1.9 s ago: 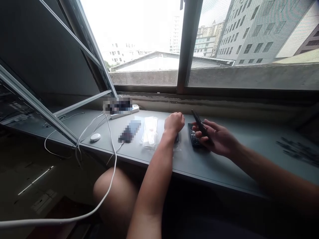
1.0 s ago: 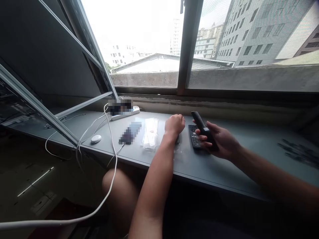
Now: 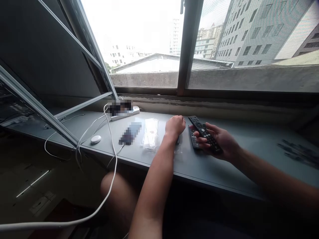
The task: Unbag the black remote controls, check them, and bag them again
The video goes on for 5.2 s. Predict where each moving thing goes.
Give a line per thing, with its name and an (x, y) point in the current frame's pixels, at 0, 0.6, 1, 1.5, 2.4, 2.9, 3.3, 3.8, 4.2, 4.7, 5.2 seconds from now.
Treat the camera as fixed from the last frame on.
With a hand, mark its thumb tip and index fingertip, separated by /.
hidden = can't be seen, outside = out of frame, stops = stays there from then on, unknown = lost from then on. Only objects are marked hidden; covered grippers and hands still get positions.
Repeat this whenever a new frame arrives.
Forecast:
black remote control: (205, 135) (205, 133) (205, 131) (201, 128) (203, 128) (194, 130) (187, 136) (188, 138) stops
black remote control: hidden hidden hidden hidden (177, 139) (177, 139) (176, 139) (185, 135) (202, 139) (203, 136) (205, 136)
clear plastic bag: (178, 147) (178, 147) (178, 147) (178, 147) (178, 147) (178, 147) (177, 144) (188, 139) (205, 143) (207, 141) (207, 139)
left hand: (183, 119)/(183, 122) (183, 120)/(182, 123) (183, 121)/(183, 124) (182, 121)/(183, 124) (179, 126)/(176, 123) (179, 126)/(176, 121) (175, 124)/(174, 119) (183, 114)/(183, 110) (195, 112)/(184, 109) (195, 112)/(200, 117) (197, 111)/(200, 118)
right hand: (203, 125)/(194, 124) (202, 124)/(193, 122) (205, 123)/(195, 122) (200, 130)/(197, 122) (199, 133)/(201, 121) (195, 131)/(189, 127) (186, 134)/(182, 132) (191, 125)/(185, 128) (193, 134)/(191, 134) (195, 133)/(195, 136) (196, 133)/(193, 135)

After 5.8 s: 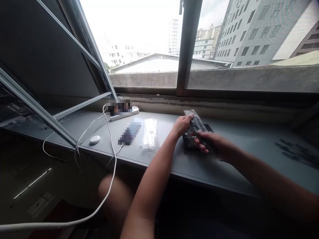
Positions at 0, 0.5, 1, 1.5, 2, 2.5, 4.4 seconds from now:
clear plastic bag: (202, 133) (201, 132) (197, 127) (197, 127) (195, 122) (191, 118) hidden

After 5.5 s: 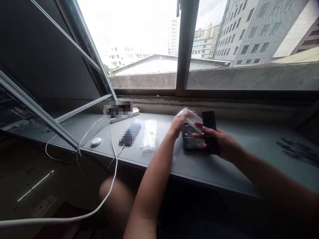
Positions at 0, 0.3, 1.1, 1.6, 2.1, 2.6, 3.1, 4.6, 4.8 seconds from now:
black remote control: (211, 133) (210, 133) (211, 133) (213, 135) (207, 140) (209, 137) (210, 137) (207, 127) (205, 130)
clear plastic bag: (190, 118) (180, 116) (182, 116) (167, 121) (179, 126) (173, 112) (148, 128) (150, 136) (150, 136)
left hand: (189, 109)/(194, 112) (170, 106)/(173, 106) (176, 114)/(176, 109) (167, 112)/(165, 108) (182, 108)/(182, 106) (176, 111)/(178, 109) (150, 115)/(141, 108) (180, 101)/(191, 109) (179, 107)/(184, 114)
right hand: (200, 129)/(195, 125) (199, 130)/(193, 127) (199, 130)/(195, 127) (199, 130)/(197, 131) (196, 136)/(187, 138) (198, 132)/(191, 134) (199, 131)/(193, 134) (206, 123)/(201, 127) (207, 125)/(198, 124)

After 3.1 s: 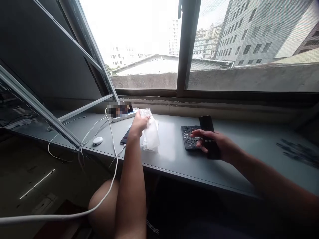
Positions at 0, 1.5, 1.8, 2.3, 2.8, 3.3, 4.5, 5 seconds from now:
black remote control: (210, 137) (207, 128) (205, 130) (202, 130) (202, 131) (202, 129) (205, 129) (207, 124)
clear plastic bag: (149, 127) (150, 136) stops
left hand: (151, 115)/(142, 108) (180, 102)/(192, 110) (179, 107)/(185, 115) (188, 117)/(189, 121) (188, 119)/(189, 123) (189, 119)/(190, 123) (190, 124)/(192, 125) (187, 126)/(191, 125)
right hand: (199, 131)/(193, 134) (207, 124)/(202, 127) (207, 125)/(198, 124) (204, 127)/(197, 127) (204, 126)/(200, 127) (204, 129)/(200, 126) (199, 133)/(199, 128) (202, 131)/(202, 124)

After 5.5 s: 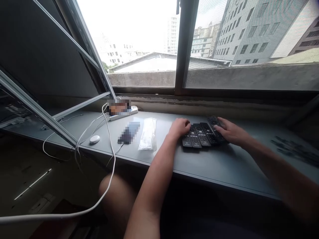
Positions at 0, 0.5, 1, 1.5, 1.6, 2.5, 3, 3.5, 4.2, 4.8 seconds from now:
black remote control: (186, 137) (186, 137) (182, 138) (173, 135) (173, 135) (173, 139) (172, 134) stops
black remote control: (217, 129) (216, 135) (209, 132) (200, 128) (199, 128) (200, 130) (205, 137) stops
clear plastic bag: (148, 134) (148, 134) (148, 134) (148, 134) (148, 134) (148, 134) (148, 134) (148, 134) (146, 134) (194, 123)
black remote control: (194, 136) (194, 136) (189, 137) (180, 133) (179, 133) (179, 137) (180, 133) stops
black remote control: (202, 135) (202, 135) (196, 137) (187, 132) (187, 132) (187, 136) (187, 133) stops
black remote control: (209, 134) (208, 134) (202, 133) (193, 129) (191, 130) (189, 135) (194, 133) stops
left hand: (190, 124)/(190, 124) (198, 129)/(193, 125) (189, 125)/(189, 124) (181, 122)/(181, 122) (181, 122)/(181, 122) (182, 122)/(182, 122) (172, 114)/(166, 114) (164, 121)/(152, 120) (158, 123)/(157, 119) (200, 117)/(201, 108)
right hand: (213, 125)/(214, 117) (211, 127)/(213, 127) (192, 149)/(188, 130) (181, 142)/(179, 126) (181, 142)/(179, 126) (184, 144)/(182, 130) (187, 141)/(186, 130) (190, 139)/(188, 131) (191, 138)/(188, 132) (192, 135)/(192, 121)

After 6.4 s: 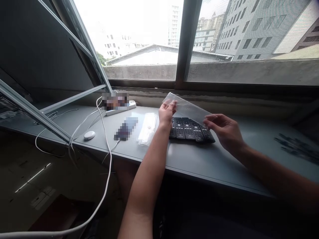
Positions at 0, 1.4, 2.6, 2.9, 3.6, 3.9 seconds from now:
clear plastic bag: (187, 110) (188, 111) (186, 109) (188, 111) (195, 117) (186, 114)
left hand: (175, 100)/(171, 99) (185, 100)/(192, 102) (186, 101)/(185, 108) (191, 104)/(189, 110) (190, 106)/(195, 110) (175, 103)/(182, 105)
right hand: (204, 122)/(206, 118) (203, 125)/(200, 117) (199, 129)/(195, 117) (197, 130)/(192, 119) (193, 132)/(189, 119) (194, 132)/(189, 123)

